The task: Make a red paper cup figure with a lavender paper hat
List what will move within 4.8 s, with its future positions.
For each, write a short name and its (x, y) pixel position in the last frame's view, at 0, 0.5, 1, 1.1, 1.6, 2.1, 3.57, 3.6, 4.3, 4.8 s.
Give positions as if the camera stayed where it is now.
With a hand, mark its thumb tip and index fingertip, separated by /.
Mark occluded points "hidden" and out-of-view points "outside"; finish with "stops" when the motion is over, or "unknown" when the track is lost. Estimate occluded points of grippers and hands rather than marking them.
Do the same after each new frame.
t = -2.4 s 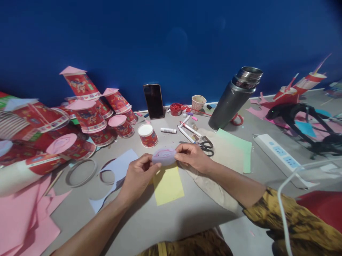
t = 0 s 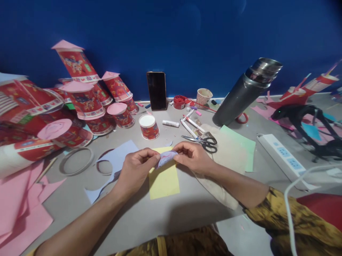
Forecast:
right hand: (173, 158)/(172, 154) (171, 158)/(175, 162) (169, 164)/(171, 158) (169, 165)/(170, 157) (170, 164)/(169, 158) (169, 162)/(171, 161) (170, 164)/(173, 165) (170, 164)/(173, 165) (173, 166)/(173, 165) (177, 166)/(174, 166)

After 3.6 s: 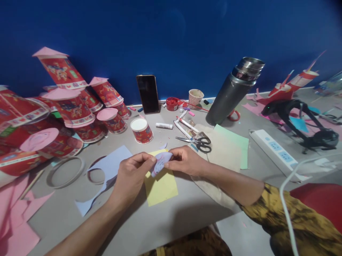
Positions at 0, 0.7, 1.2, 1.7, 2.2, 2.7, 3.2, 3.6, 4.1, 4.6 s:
lavender paper circle: (161, 162) (162, 163) (164, 162) (164, 162) (158, 163) (162, 152) (162, 156) (155, 150) (150, 146) (137, 141)
black-handled scissors: (195, 141) (195, 141) (195, 141) (195, 141) (195, 141) (195, 141) (195, 141) (194, 141) (193, 140) (178, 157)
left hand: (158, 158)/(155, 167) (160, 159)/(156, 167) (159, 161)/(157, 170) (159, 161)/(157, 168) (155, 158)/(151, 167) (150, 155)/(154, 158) (159, 161)/(154, 167) (152, 157)/(149, 163) (148, 153)/(144, 157) (135, 147)/(136, 148)
right hand: (164, 167)/(168, 167) (167, 169)/(168, 168) (171, 169)/(169, 169) (171, 168)/(169, 168) (168, 163)/(168, 157) (169, 153)/(175, 152) (171, 148)/(175, 149) (204, 143)/(204, 143) (204, 142)/(204, 145) (179, 175)/(180, 167)

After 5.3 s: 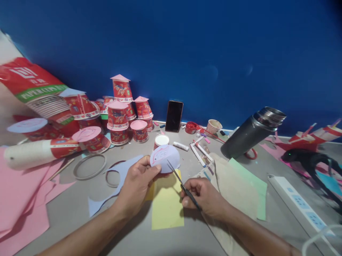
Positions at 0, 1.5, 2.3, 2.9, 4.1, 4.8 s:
lavender paper circle: (165, 159) (164, 164) (163, 164) (167, 164) (175, 172) (178, 175)
black-handled scissors: (183, 186) (181, 189) (183, 191) (203, 173) (207, 173) (206, 173)
left hand: (165, 163)/(162, 164) (165, 165)/(166, 168) (167, 166)/(168, 166) (173, 175)/(168, 171) (177, 186)/(175, 182) (179, 190)/(178, 182)
right hand: (177, 207)/(183, 199) (177, 211)/(184, 206) (180, 212)/(187, 206) (211, 181)/(212, 179) (216, 185)/(214, 179) (190, 178)/(190, 175)

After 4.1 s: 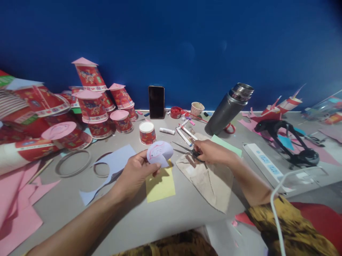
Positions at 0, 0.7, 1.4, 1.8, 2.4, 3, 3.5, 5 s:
left hand: (163, 164)/(162, 162) (166, 168)/(165, 162) (167, 163)/(160, 156) (168, 164)/(160, 155) (166, 163)/(159, 155) (165, 161)/(158, 155) (166, 163)/(159, 155) (165, 161)/(164, 166)
right hand: (200, 159)/(198, 154) (174, 156)/(175, 154) (168, 165)/(173, 167) (166, 165)/(173, 171) (168, 160)/(176, 168) (169, 162)/(175, 165) (166, 163)/(173, 167) (168, 165)/(173, 168)

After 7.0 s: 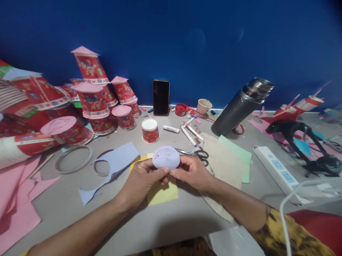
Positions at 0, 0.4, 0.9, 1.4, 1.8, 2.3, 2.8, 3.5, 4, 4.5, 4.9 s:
left hand: (173, 169)/(170, 171) (172, 170)/(170, 166) (169, 168)/(169, 165) (169, 167)/(169, 170) (173, 170)/(170, 173) (173, 170)/(171, 170) (173, 169)/(170, 173) (172, 167)/(170, 167) (173, 168)/(171, 167) (171, 165)/(171, 168) (169, 165)/(167, 166)
right hand: (168, 173)/(168, 172) (169, 175)/(167, 175) (169, 178)/(169, 178) (170, 175)/(169, 176) (171, 173)/(173, 174) (172, 167)/(174, 171) (172, 167)/(175, 170) (172, 168)/(176, 170) (170, 171)/(173, 173) (173, 164)/(176, 172) (169, 171)/(174, 173)

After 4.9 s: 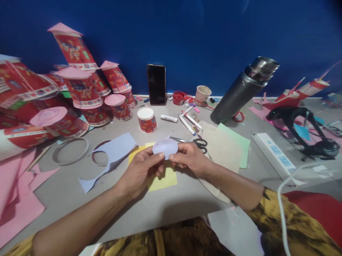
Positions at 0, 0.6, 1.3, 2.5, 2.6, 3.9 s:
lavender paper circle: (165, 149) (164, 159) (166, 168) stops
left hand: (166, 153)/(165, 154) (158, 151)/(157, 154) (167, 157)/(162, 162) (172, 161)/(167, 164) stops
right hand: (166, 159)/(172, 161) (173, 148)/(180, 157) (168, 159)/(172, 161) (169, 160)/(171, 162) (169, 160)/(170, 162) (171, 157)/(173, 161)

